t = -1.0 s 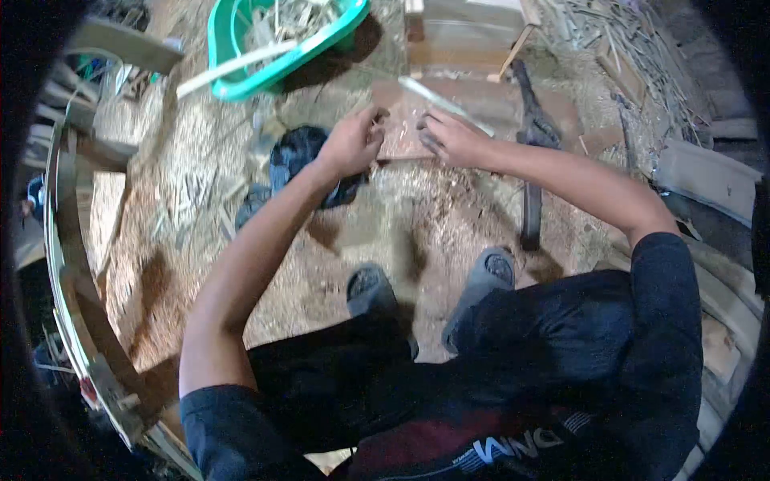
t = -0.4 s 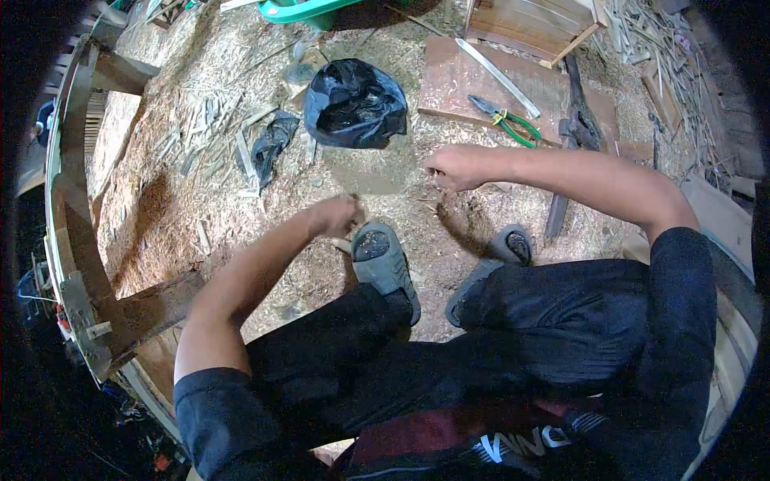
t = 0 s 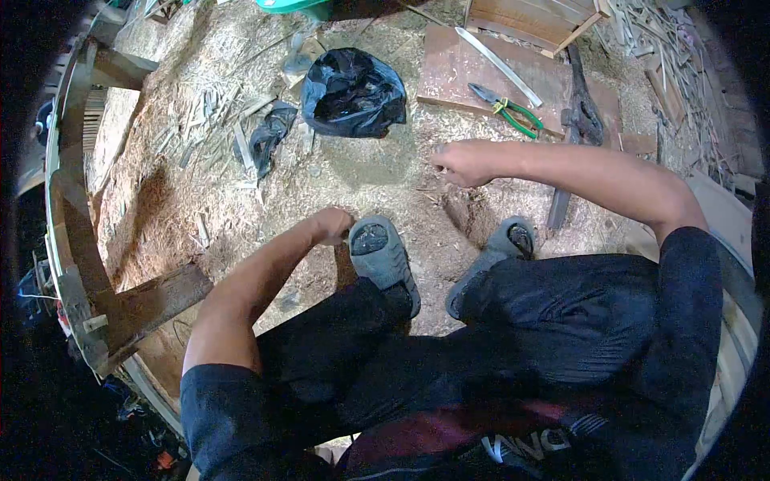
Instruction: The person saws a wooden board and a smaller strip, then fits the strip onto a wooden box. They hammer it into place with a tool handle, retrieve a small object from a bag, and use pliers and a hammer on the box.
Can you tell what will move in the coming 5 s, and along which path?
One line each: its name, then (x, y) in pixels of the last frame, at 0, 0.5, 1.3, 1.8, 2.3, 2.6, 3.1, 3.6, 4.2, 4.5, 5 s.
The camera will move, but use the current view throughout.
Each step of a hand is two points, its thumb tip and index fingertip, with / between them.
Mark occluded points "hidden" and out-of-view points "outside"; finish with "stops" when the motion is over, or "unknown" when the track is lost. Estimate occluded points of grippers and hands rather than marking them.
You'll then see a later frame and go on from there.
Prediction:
left hand: (345, 239)/(350, 233) (346, 153)/(345, 147) (299, 202)/(302, 192) (305, 212)/(306, 203) (298, 206)/(300, 199) (287, 188)/(288, 182) (298, 131)/(300, 124) (269, 166)/(267, 165) (283, 154)/(283, 146) (281, 148)/(279, 138) (286, 120)/(285, 112)
right hand: (449, 178)/(446, 168) (391, 160)/(387, 154) (347, 279)/(341, 283) (357, 286)/(355, 290) (357, 289)/(363, 283) (325, 260)/(333, 257) (326, 221)/(343, 224) (284, 139)/(293, 146) (304, 96)/(310, 100) (311, 118)/(323, 107) (295, 58)/(303, 55)

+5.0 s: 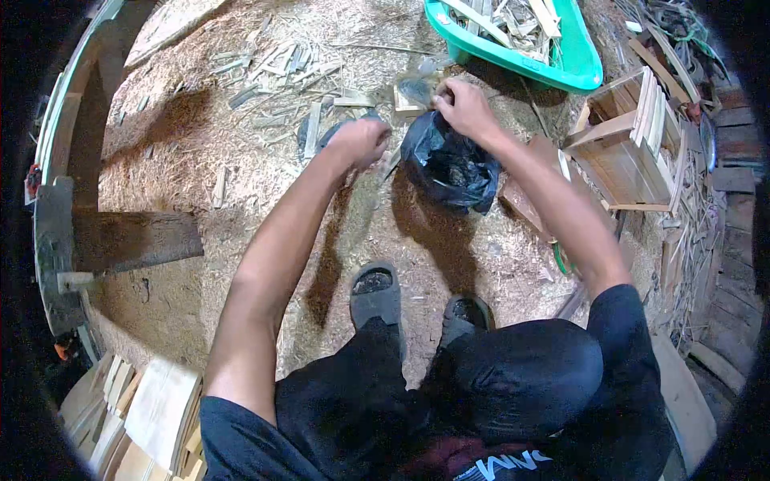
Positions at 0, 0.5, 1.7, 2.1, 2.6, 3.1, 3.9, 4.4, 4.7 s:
left hand: (386, 145)/(385, 134) (428, 97)/(426, 91) (459, 121)/(465, 110) (450, 144)/(458, 135) (499, 148)/(503, 135) (552, 177)/(548, 175) (556, 207)/(554, 206) stops
right hand: (437, 97)/(442, 97) (450, 84)/(451, 82) (477, 164)/(470, 152) (477, 160)/(476, 156) (511, 159)/(507, 163) (565, 191)/(552, 191) (594, 261)/(603, 255) (564, 253)/(576, 243) (570, 235)/(585, 225)

